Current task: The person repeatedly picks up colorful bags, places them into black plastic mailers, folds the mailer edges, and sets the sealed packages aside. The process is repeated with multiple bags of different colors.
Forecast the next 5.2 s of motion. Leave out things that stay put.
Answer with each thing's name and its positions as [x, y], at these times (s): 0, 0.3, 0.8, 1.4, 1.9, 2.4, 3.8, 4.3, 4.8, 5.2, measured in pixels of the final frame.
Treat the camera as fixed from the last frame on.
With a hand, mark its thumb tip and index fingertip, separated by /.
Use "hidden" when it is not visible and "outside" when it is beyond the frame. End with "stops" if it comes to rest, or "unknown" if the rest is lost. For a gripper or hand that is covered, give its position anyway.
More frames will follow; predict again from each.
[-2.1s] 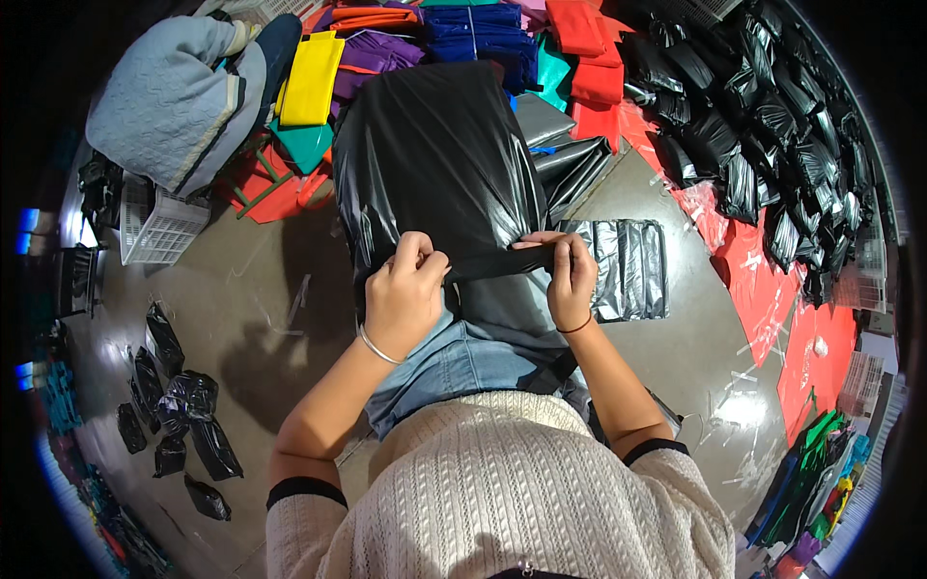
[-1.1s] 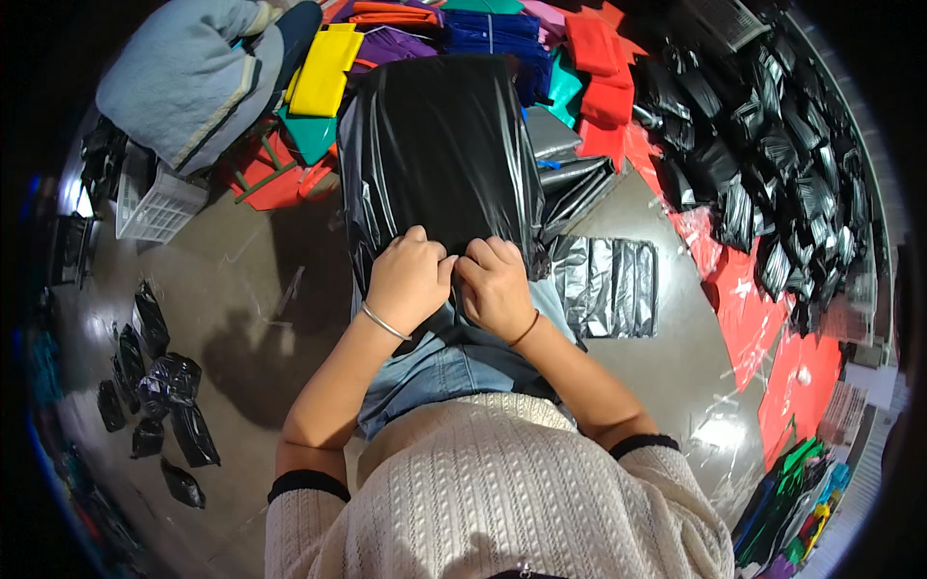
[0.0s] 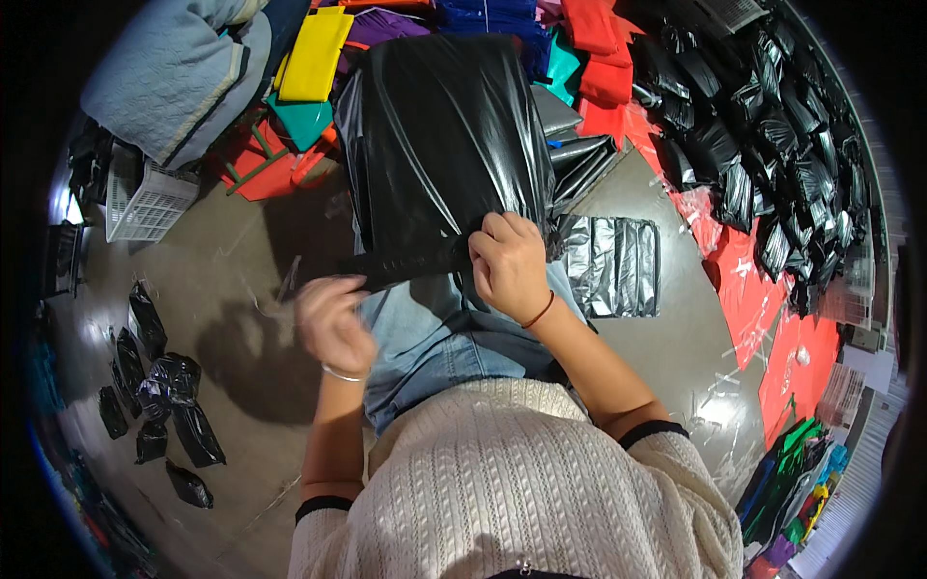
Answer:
black plastic mailer: [446, 152] [466, 151] [487, 163] [495, 173] [497, 166] [474, 149] [655, 355] [609, 438] [631, 437] [643, 416]
left hand: [349, 298]/[352, 280] [424, 254]/[415, 212] [413, 249]/[405, 208] [416, 249]/[408, 205] [413, 249]/[406, 206] [413, 259]/[404, 217] [582, 291]/[609, 243] [497, 256]/[512, 222] [507, 276]/[523, 240] [528, 279]/[541, 246]
right hand: [481, 256]/[481, 255] [586, 241]/[580, 223] [551, 438]/[541, 433] [561, 450]/[565, 437] [556, 446]/[560, 427] [552, 462]/[550, 441] [640, 383]/[627, 387] [615, 465]/[602, 482] [621, 442]/[606, 439] [640, 418]/[636, 431]

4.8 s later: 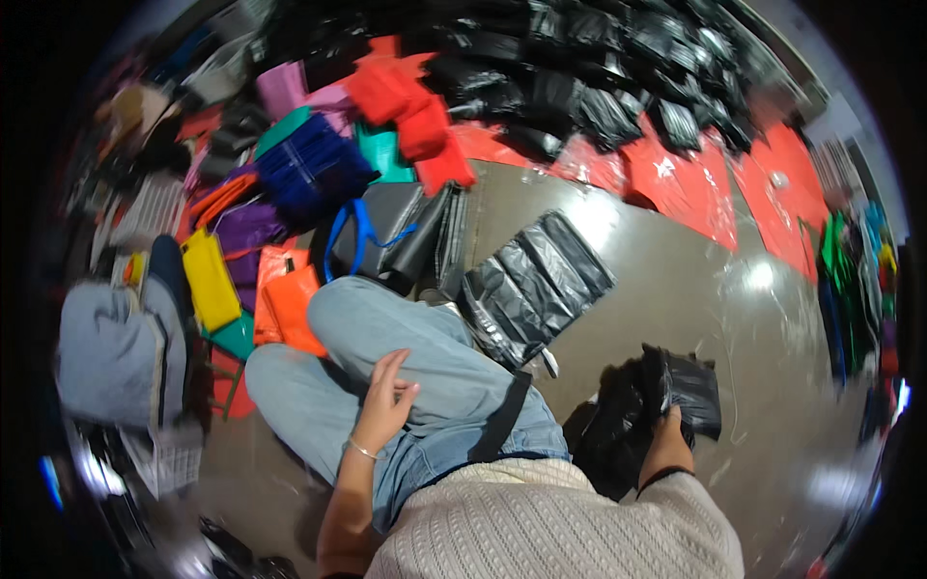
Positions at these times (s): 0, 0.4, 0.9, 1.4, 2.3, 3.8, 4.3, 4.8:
black plastic mailer: [681, 391] [676, 367] hidden hidden hidden [662, 356] stops
folded yellow bag: [211, 281] [211, 281] [211, 281] [216, 284] [285, 267] [314, 301] [327, 164] [483, 153]
folded yellow bag: hidden [190, 244] [190, 244] [190, 244] [190, 244] [220, 356] [163, 293] [342, 383]
left hand: [415, 387]/[408, 352] [427, 382]/[421, 348] [246, 352]/[244, 353] [231, 324]/[242, 331] [209, 312]/[207, 325] [221, 390]/[213, 381] [111, 359]/[112, 341] [232, 365]/[236, 358]
right hand: [671, 404]/[657, 411] [670, 374]/[676, 387] [425, 296]/[410, 270] [341, 296]/[321, 283] [303, 277]/[308, 274] [330, 320]/[340, 310] [344, 209]/[352, 196] [505, 210]/[507, 198]

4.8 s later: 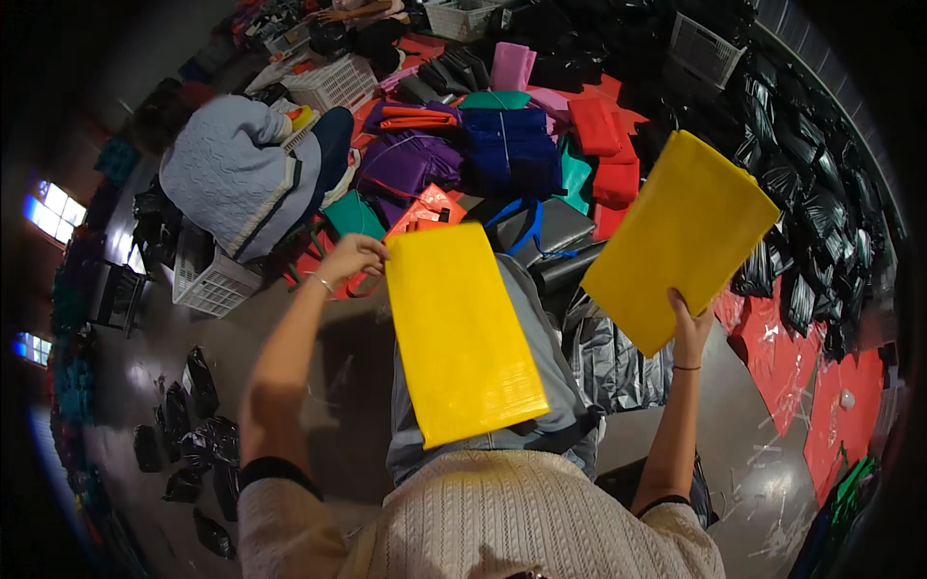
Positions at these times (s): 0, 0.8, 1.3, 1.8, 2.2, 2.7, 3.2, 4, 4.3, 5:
folded yellow bag: [681, 239] [485, 298] [469, 317] [482, 319] [460, 325] [444, 334] [474, 299] [476, 317] stops
folded yellow bag: [461, 333] [486, 408] hidden hidden hidden hidden hidden hidden hidden hidden
black plastic mailer: [623, 356] [623, 356] [623, 356] [623, 356] [623, 356] [628, 339] [631, 301] [515, 184] [594, 261] [474, 165]
left hand: [373, 253]/[381, 250] [436, 304]/[440, 290] [441, 337]/[419, 305] [479, 363]/[477, 315] [479, 394]/[464, 364] [471, 399]/[476, 382] [488, 312]/[493, 285] [569, 259]/[590, 235] [592, 262]/[589, 259] [429, 171]/[433, 162]
right hand: [674, 290]/[679, 283] [521, 293]/[540, 259] [490, 335]/[522, 299] [583, 337]/[579, 332] [566, 372]/[574, 363] [574, 370]/[588, 366] [674, 306]/[677, 291] [624, 288]/[630, 263] [683, 344]/[685, 333] [582, 192]/[574, 185]

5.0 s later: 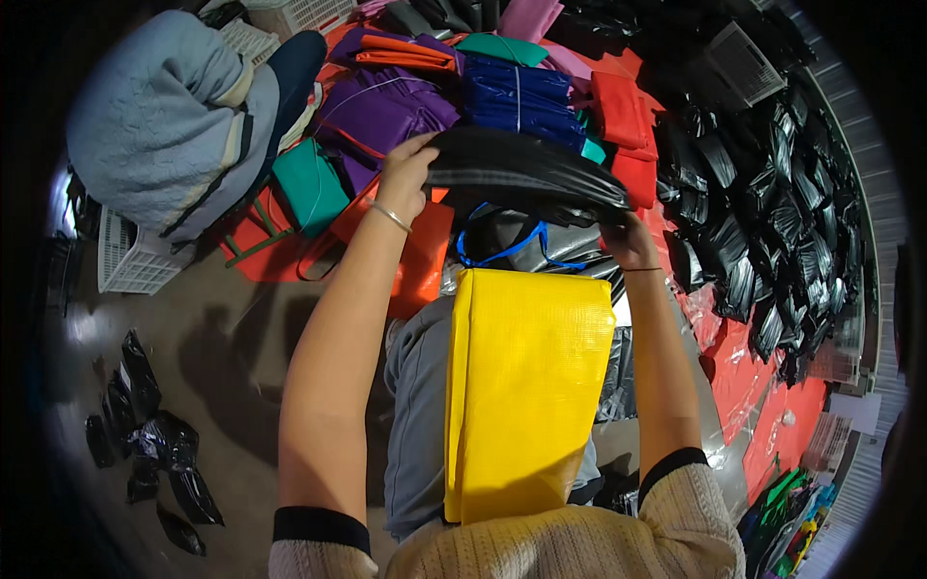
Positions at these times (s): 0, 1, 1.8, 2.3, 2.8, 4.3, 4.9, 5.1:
folded yellow bag: [527, 388] [527, 388] [529, 401] [530, 409] hidden hidden [523, 462] [516, 460]
black plastic mailer: [527, 174] [531, 276] [511, 408] [546, 379] [525, 381] [519, 405] stops
left hand: [438, 151]/[444, 136] [425, 327]/[401, 313] [433, 483]/[423, 460] [395, 430]/[395, 408] [399, 471]/[396, 456] [411, 498]/[408, 504] [408, 508]/[394, 507] [515, 442]/[550, 403]
right hand: [621, 210]/[613, 199] [573, 344]/[584, 324] [559, 471]/[558, 464] [634, 391]/[633, 396] [604, 449]/[603, 434] [484, 528]/[481, 526] [615, 471]/[630, 457] [544, 486]/[532, 477]

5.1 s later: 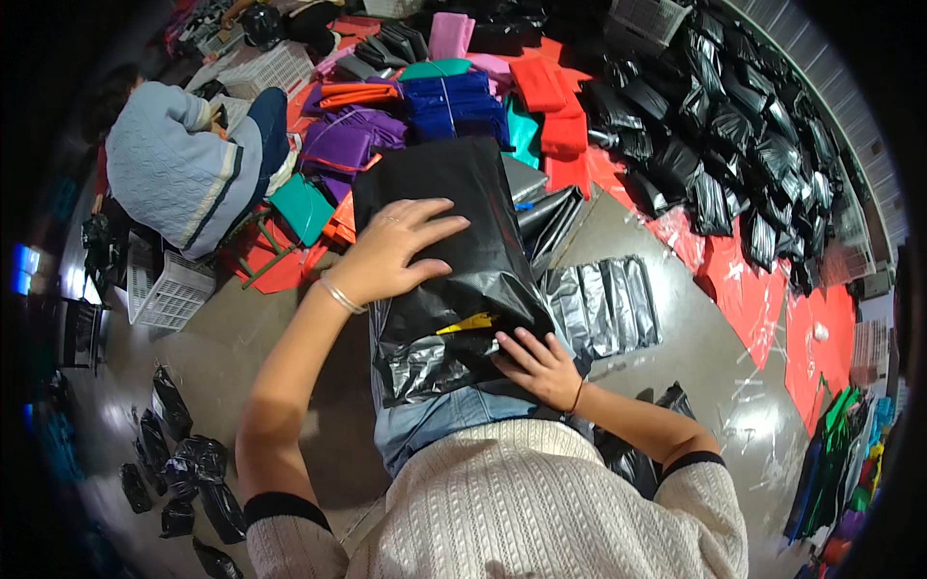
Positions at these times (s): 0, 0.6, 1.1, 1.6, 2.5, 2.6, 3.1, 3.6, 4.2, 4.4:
black plastic mailer: [449, 268] [445, 251] [438, 240] [435, 236] [436, 219] [436, 220] [440, 219] [449, 214] stops
left hand: [437, 272]/[453, 229] [456, 328]/[491, 294] [425, 336]/[449, 318] [415, 329]/[414, 326] [391, 323]/[362, 317] [372, 311]/[362, 316] [367, 293]/[359, 304] [481, 288]/[460, 255] stops
right hand: [518, 369]/[500, 358] [498, 322]/[502, 318] [498, 298]/[493, 293] [503, 284]/[505, 288] [505, 275]/[504, 266] [504, 277]/[503, 267] [499, 276]/[499, 269] [540, 277]/[542, 266] [527, 291]/[535, 285] [516, 279]/[523, 282]

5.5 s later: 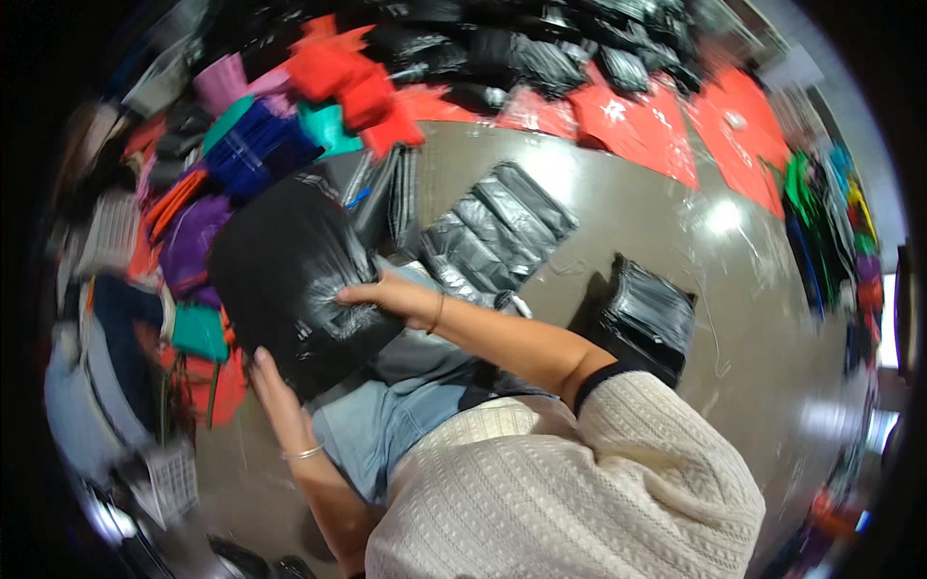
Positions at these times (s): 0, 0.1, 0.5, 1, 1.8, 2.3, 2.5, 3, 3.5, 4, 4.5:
black plastic mailer: [301, 282] [335, 267] [573, 277] [663, 348] [643, 291] [643, 291] [643, 291] hidden hidden hidden hidden
tied bundle of blue bags: [261, 149] [261, 149] [261, 149] [261, 149] [261, 149] [261, 149] [261, 149] [261, 149] [258, 153] [207, 182] [169, 245]
left hand: [256, 347]/[246, 341] [297, 332]/[240, 324] [397, 293]/[381, 250] [386, 312]/[368, 278] [136, 531]/[104, 519] [247, 348]/[225, 330] [250, 341]/[229, 321] [285, 328]/[268, 302] [305, 334]/[288, 299] [182, 305]/[205, 300] [159, 310]/[168, 280]
right hand: [340, 297]/[334, 285] [364, 301]/[358, 279] [585, 319]/[586, 317] [648, 360]/[635, 370] [489, 249]/[485, 220] [449, 252]/[433, 232] [442, 251]/[423, 235] [302, 187]/[297, 188] [258, 156]/[266, 154] [239, 133]/[259, 134] [200, 151]/[224, 145]

